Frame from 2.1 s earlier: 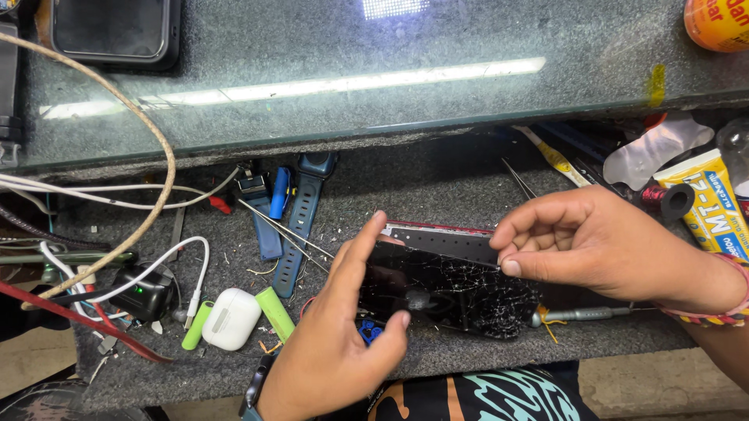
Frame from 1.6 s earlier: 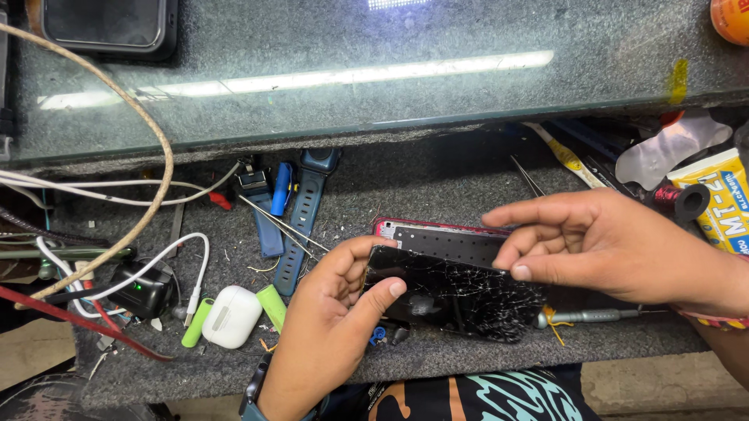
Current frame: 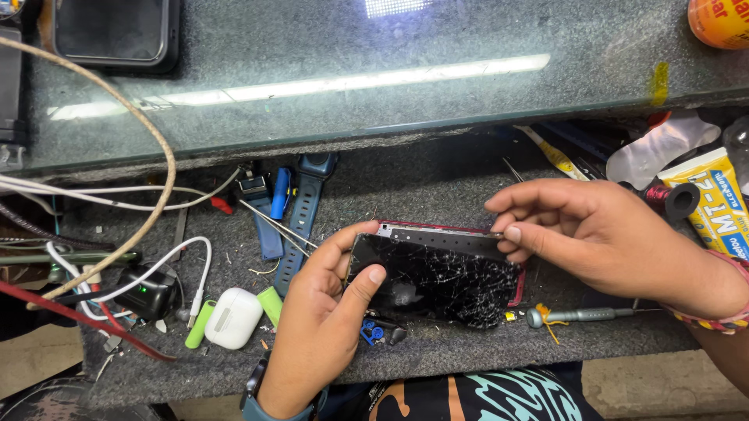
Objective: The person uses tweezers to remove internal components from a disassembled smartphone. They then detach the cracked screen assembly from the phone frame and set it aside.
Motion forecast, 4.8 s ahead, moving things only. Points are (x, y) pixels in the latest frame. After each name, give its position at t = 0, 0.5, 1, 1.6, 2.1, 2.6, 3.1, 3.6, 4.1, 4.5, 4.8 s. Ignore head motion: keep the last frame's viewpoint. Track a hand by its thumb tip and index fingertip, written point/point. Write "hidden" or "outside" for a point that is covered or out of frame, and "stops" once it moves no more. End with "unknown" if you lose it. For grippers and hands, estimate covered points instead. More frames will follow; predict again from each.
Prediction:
cracked black phone screen: (433, 282) (412, 268) (445, 262) (468, 237) (506, 228) (554, 74) (491, 50) stops
red phone frame: (451, 248) (445, 265) (444, 275) (443, 286) (444, 265) (452, 258) (455, 248) (456, 235) (451, 231) (455, 245) (452, 240)
left hand: (381, 271)/(379, 228) (349, 262)/(346, 220) (350, 261)/(359, 225) (366, 264)/(356, 219) (373, 260)/(373, 227) (386, 264)/(372, 218) (363, 255)/(351, 209) (355, 260)/(341, 206) (348, 261)/(341, 209) (358, 265)/(364, 226) (377, 270)/(359, 213)
right hand: (518, 230)/(492, 207) (514, 242)/(497, 214) (489, 317)/(465, 215) (525, 296)/(499, 213) (571, 276)/(539, 200) (572, 178)/(614, 79) (543, 146)/(585, 72) (574, 199)/(588, 132) (524, 294)/(535, 254) (530, 295)/(510, 275) (512, 297)/(502, 276)

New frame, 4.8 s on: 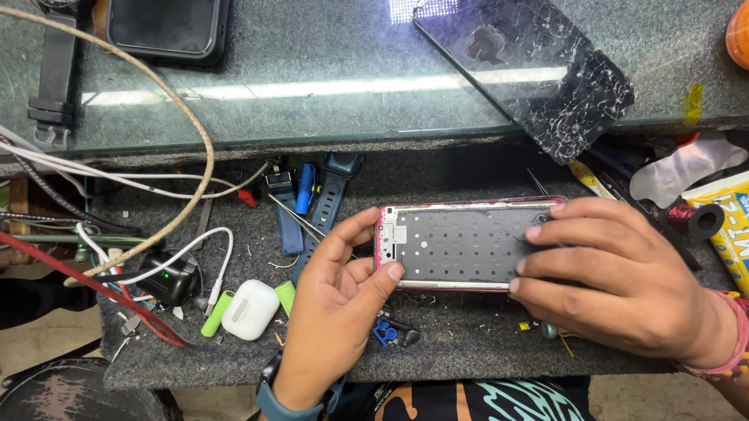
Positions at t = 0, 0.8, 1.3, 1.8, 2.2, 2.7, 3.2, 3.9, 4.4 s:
red phone frame: (472, 246) (473, 229) (469, 230) (469, 230) (469, 230) (469, 230) (463, 236) (464, 243) (458, 242)
left hand: (395, 270)/(380, 214) (270, 86)/(234, 26) outside outside outside outside (424, 311)/(428, 252) (447, 294)/(466, 197) (454, 292)/(467, 196)
right hand: (530, 305)/(522, 283) (525, 293)/(506, 259) (531, 294)/(512, 260) (527, 296)/(507, 261) (522, 299)/(504, 262) (520, 300)/(507, 266) (503, 295)/(488, 233) (493, 285)/(480, 207) (506, 290)/(494, 205)

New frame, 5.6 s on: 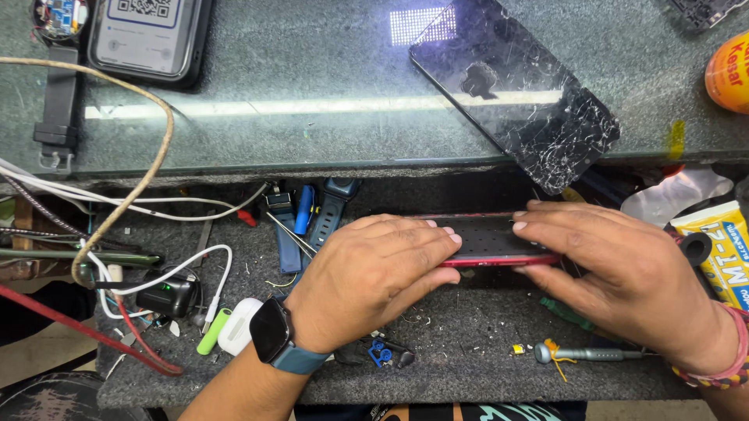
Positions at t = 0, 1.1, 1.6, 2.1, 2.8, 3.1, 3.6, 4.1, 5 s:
red phone frame: (474, 240) (453, 250) (456, 251) (458, 252) (458, 254) (447, 250) (447, 250) (449, 246) (452, 253)
long metal tweezers: hidden hidden hidden hidden hidden (570, 236) (562, 215) (511, 204) (564, 246)
left hand: (453, 285)/(456, 243) (395, 246)/(400, 217) (416, 249)/(436, 217) (445, 256)/(440, 216) (480, 316)/(473, 233) (481, 306)/(470, 231) (449, 288)/(446, 232) (440, 288)/(435, 239) (439, 263)/(450, 238)
right hand: (528, 277)/(524, 225) (512, 280)/(511, 216) (513, 272)/(510, 219) (514, 266)/(512, 217) (513, 260)/(506, 222) (549, 224)/(563, 203) (549, 238)/(551, 213) (497, 233)/(500, 221) (535, 250)/(568, 255)

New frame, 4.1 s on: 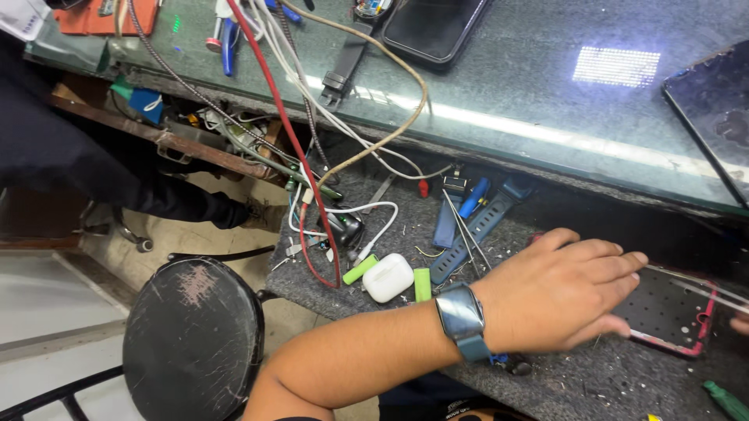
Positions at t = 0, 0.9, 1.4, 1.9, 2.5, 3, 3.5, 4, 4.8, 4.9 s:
long metal tweezers: (714, 291) outside (739, 315) outside outside (730, 306) outside (729, 291) (747, 307) outside
left hand: (619, 331)/(631, 282) (631, 305)/(653, 287) (618, 298)/(622, 291) (620, 295)/(629, 289) (635, 302)/(655, 286) (640, 306)/(651, 291) (639, 309)/(650, 290) (644, 312)/(655, 290) (618, 286)/(647, 258) (614, 276)/(639, 251)
right hand: (680, 315)/(691, 303) outside (742, 333)/(740, 331) outside outside (692, 293)/(705, 278) (719, 274)/(719, 268) (697, 283)/(708, 276) (740, 314)/outside outside

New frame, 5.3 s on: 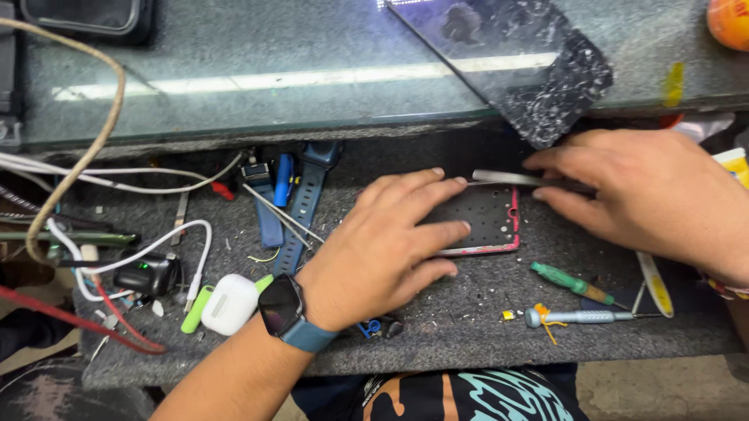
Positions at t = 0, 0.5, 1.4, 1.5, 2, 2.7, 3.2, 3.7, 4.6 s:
red phone frame: (442, 221) (445, 222) (457, 241) (457, 243) (480, 275) (472, 289) (471, 271) (473, 281) (474, 299)
long metal tweezers: (550, 184) (687, 246) (623, 231) (635, 239) (593, 281) (579, 299) (589, 268) (586, 279) (608, 337)
left hand: (451, 276)/(466, 231) (491, 285)/(510, 233) (489, 286)/(518, 221) (493, 283)/(529, 228) (486, 306)/(478, 244) (453, 300)/(459, 271) (446, 281)/(442, 258) (451, 288)/(444, 265) (454, 310)/(447, 281)
right hand: (542, 199)/(534, 163) (627, 256)/(669, 232) (560, 250)/(580, 228) (570, 254)/(590, 234) (518, 287)/(550, 275) (499, 296)/(547, 292) (526, 278)/(553, 262) (514, 290)/(563, 274) (514, 321)/(577, 349)

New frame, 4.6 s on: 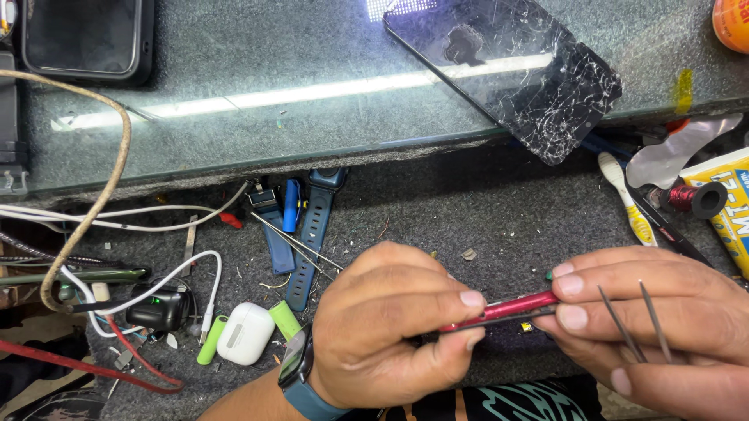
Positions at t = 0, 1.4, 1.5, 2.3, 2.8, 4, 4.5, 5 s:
red phone frame: (497, 313) (497, 318) (496, 324) (499, 331) (504, 331) (511, 337) (501, 341) (478, 293)
long metal tweezers: (641, 345) (638, 285) (650, 297) (683, 317) (678, 298) (684, 282) (658, 293) (631, 289)
left hand: (478, 327)/(470, 300) (481, 335)/(480, 306) (484, 343)/(484, 301) (501, 343)/(503, 307) (521, 344)/(515, 309) (530, 367)/(532, 301) (519, 362)/(528, 312) (466, 311)/(480, 279)
right hand: (538, 332)/(609, 359) (570, 314)/(619, 286) (552, 318)/(568, 307) (549, 321)/(571, 308) (545, 330)/(573, 313) (563, 318)/(660, 276) (559, 333)/(640, 294) (551, 295)/(602, 283)

